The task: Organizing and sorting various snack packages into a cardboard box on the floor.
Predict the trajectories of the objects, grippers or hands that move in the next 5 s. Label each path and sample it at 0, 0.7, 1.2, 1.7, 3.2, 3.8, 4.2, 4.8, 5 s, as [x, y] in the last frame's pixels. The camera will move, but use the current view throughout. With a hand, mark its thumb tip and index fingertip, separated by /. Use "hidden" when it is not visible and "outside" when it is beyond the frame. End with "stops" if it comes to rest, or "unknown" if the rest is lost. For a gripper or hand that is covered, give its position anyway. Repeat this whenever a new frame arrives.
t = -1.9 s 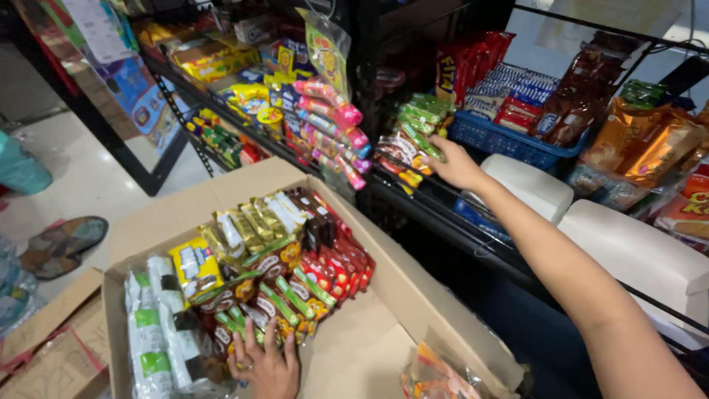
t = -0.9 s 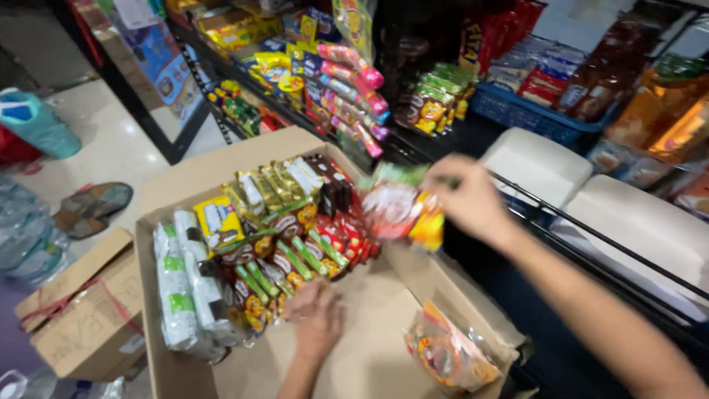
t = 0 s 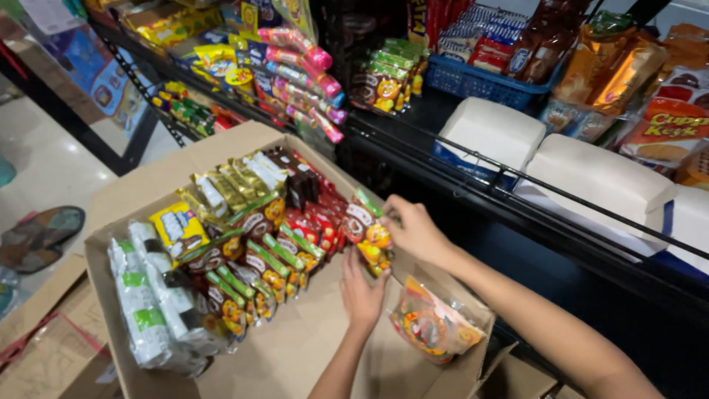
bunch of brown and green snack packets: [369, 231] [368, 256] [383, 255] hidden [369, 250] stops
brown and green snack packet: [259, 216] [259, 216] [259, 216] [250, 220] [362, 258] [355, 254] [360, 259] [354, 264] [359, 260]
brown and green snack packet: [213, 253] [213, 253] [213, 253] [213, 253] [213, 253] [213, 253] [213, 253] [209, 246] [244, 210]
left hand: [390, 273]/[352, 246] [389, 276]/[364, 247] [382, 265]/[368, 245] [381, 269]/[369, 246] [355, 265]/[338, 252] [371, 268]/[335, 251] [352, 268]/[334, 254] [359, 267]/[333, 252] [367, 265]/[335, 251]
right hand: [384, 219]/[385, 211] [375, 252]/[371, 244] [314, 232]/[307, 221] [275, 218]/[258, 213] [371, 262]/[360, 252] [355, 239]/[343, 229] [267, 221]/[260, 215] [251, 240]/[227, 234] [282, 215]/[269, 203]

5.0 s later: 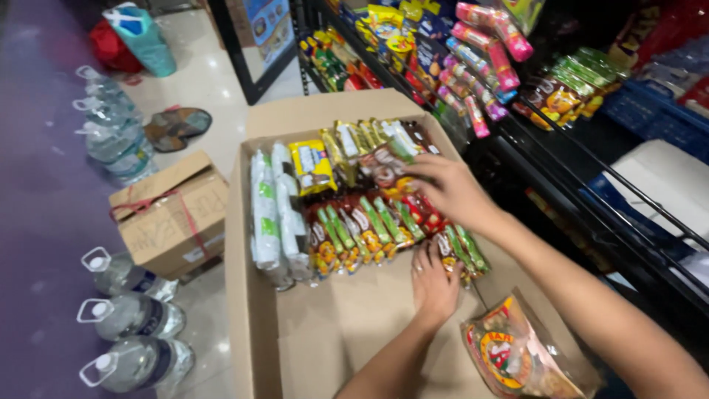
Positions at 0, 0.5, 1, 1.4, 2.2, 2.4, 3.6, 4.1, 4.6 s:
brown and green snack packet: [385, 166] [450, 247] [440, 262] [438, 257] [443, 250] [444, 246] [440, 248] [438, 249] [443, 243]
bunch of brown and green snack packets: [555, 96] [555, 96] [555, 96] [555, 96] [555, 96] [561, 85] [555, 92] [553, 97] [605, 54]
left hand: [461, 263]/[433, 237] [440, 272]/[417, 243] [448, 287]/[425, 248] [449, 276]/[423, 245] [450, 264]/[424, 239] [451, 262]/[426, 238] [449, 261]/[423, 239] [447, 264]/[422, 240] [451, 260]/[427, 236]
right hand: [415, 184]/[408, 168] [469, 240]/[462, 229] [447, 275]/[434, 254] [453, 253]/[446, 239] [574, 105]/[568, 99] [598, 71]/[600, 53] [579, 86]/[588, 74] [573, 102]/[576, 90] [641, 64]/[650, 61]

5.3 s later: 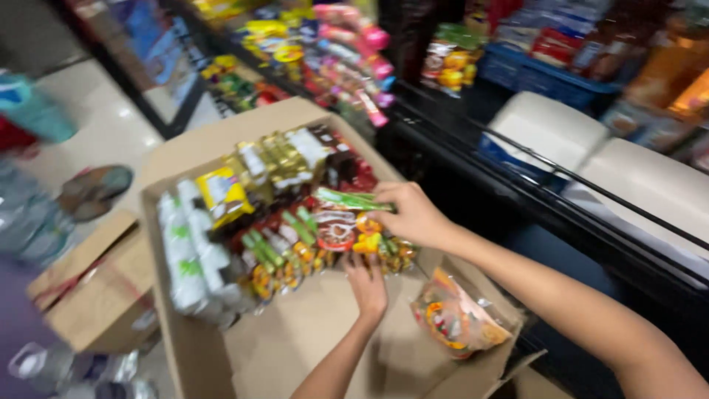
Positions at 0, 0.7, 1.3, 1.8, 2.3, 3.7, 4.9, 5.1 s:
bunch of brown and green snack packets: [349, 222] [356, 269] [353, 266] [361, 271] [358, 265] hidden hidden hidden
bunch of brown and green snack packets: [451, 63] [451, 63] [451, 63] [451, 63] [451, 63] [459, 55] [441, 86] [441, 84]
left hand: [373, 257]/[355, 245] [326, 270]/[338, 266] [347, 274]/[341, 272] [377, 291]/[332, 263] [379, 286]/[336, 253] unknown
right hand: [373, 217]/[371, 208] [381, 267]/[387, 262] [381, 265]/[377, 260] [378, 268]/[374, 265] [378, 266]/[358, 244] [473, 64]/[484, 35] [440, 107]/[461, 85] [441, 103]/[462, 83]

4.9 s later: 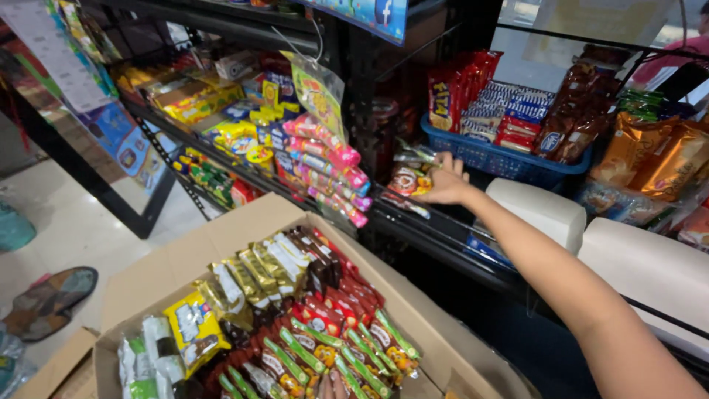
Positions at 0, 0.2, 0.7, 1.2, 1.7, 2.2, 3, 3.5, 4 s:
bunch of brown and green snack packets: [411, 181] [411, 180] [435, 181] [435, 176] [405, 193] [350, 390] outside outside outside
right hand: [414, 202]/[430, 177] [413, 200]/[431, 177] [441, 182]/[464, 172] [445, 170]/[454, 169] [421, 180]/[424, 169] [346, 376]/[342, 348] outside/[346, 389] outside [335, 396]/[325, 381]

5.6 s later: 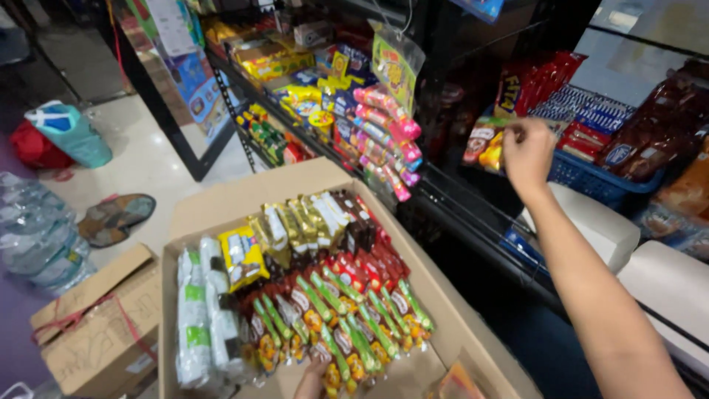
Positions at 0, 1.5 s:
brown and green snack packet: [487, 145] [326, 370]
left hand: [325, 384]/[333, 371] [316, 345]/[323, 335]
right hand: [509, 131]/[509, 127] outside

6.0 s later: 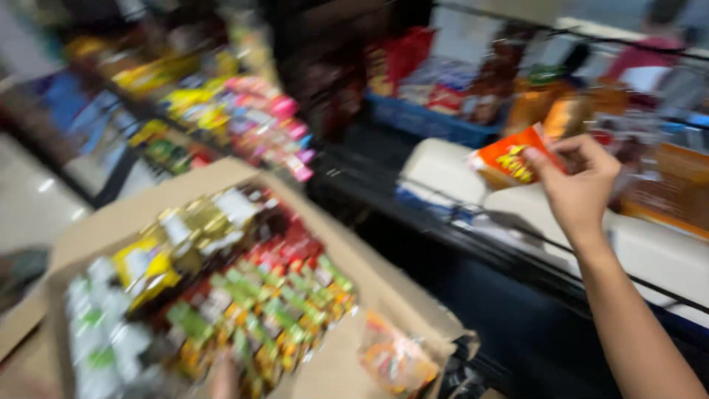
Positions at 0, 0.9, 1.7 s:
orange snack packet: [514, 158] [224, 359] [242, 347]
right hand: [538, 149]/[552, 155] [216, 342]/[236, 340] [292, 290]/[287, 286]

